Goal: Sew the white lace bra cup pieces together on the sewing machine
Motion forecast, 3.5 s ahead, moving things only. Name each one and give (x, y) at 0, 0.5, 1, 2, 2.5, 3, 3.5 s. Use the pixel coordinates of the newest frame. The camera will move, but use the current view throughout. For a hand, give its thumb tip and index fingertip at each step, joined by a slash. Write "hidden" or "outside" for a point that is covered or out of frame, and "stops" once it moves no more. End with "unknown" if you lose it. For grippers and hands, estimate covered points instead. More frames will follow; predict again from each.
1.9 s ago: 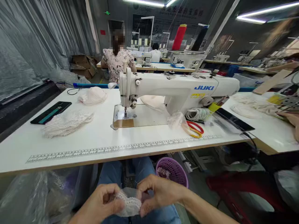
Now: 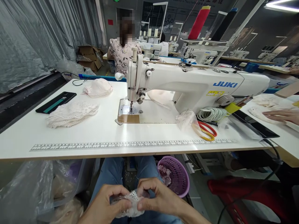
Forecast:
white lace bra cup piece: (132, 205) (130, 201) (128, 199) (132, 194) (133, 194) (131, 190) (136, 196)
left hand: (133, 202)/(133, 206) (130, 195)/(128, 204) (127, 193)/(119, 198) (132, 193)/(126, 197) (134, 183)/(123, 187) (131, 180)/(121, 187) (137, 190)/(131, 193)
right hand: (137, 214)/(139, 206) (130, 204)/(135, 204) (139, 209)/(139, 202) (138, 209)/(135, 189) (146, 215)/(143, 202) (140, 196)/(144, 196) (142, 210)/(146, 204)

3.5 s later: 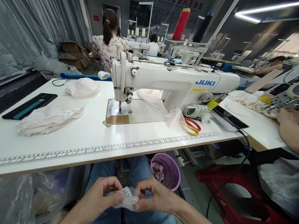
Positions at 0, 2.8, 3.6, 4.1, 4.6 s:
white lace bra cup piece: (126, 199) (116, 108) (118, 110) (115, 103) (114, 102)
left hand: (127, 193)/(121, 197) (115, 110)/(123, 108) (119, 112)/(122, 116) (121, 107)/(124, 113) (122, 105)/(124, 112)
right hand: (132, 213)/(136, 206) (122, 117)/(123, 113) (124, 117)/(123, 115) (125, 112)/(124, 113) (126, 111)/(124, 113)

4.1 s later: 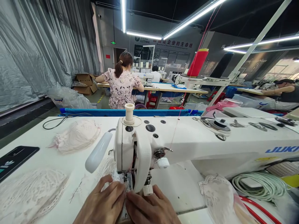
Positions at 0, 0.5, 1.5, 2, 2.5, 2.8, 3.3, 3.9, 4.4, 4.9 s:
white lace bra cup piece: (114, 177) (113, 176) (111, 181) outside hidden hidden hidden hidden hidden hidden
right hand: (133, 210)/(129, 204) (133, 203)/(129, 202) (129, 218)/(130, 198) outside/(123, 218) unknown

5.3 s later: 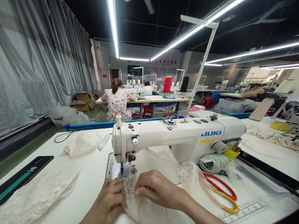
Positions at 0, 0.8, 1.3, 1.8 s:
white lace bra cup piece: (135, 194) (127, 181) (126, 176) (122, 173)
left hand: (127, 201)/(127, 211) (114, 181)/(123, 179) (115, 179)/(123, 176) (114, 180)/(123, 180)
right hand: (135, 197)/(137, 199) (128, 172)/(132, 172) (136, 166)/(135, 170) (123, 193)/(129, 183)

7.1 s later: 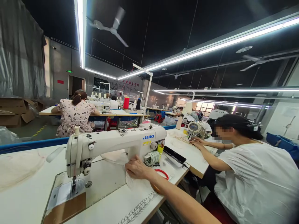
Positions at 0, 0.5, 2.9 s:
sheer white mesh cup piece: (134, 179) outside hidden
right hand: (129, 172)/(129, 172) outside unknown

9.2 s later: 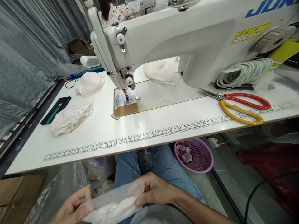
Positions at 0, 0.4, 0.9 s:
white lace bra cup piece: (112, 210) (121, 213) (122, 204)
sheer white mesh cup piece: (113, 202) (123, 208) (124, 200)
left hand: (90, 201)/(87, 210) (109, 202)/(117, 205) (115, 194)/(122, 198)
right hand: (137, 209)/(127, 198) (138, 211)/(135, 207) (135, 210)/(134, 200)

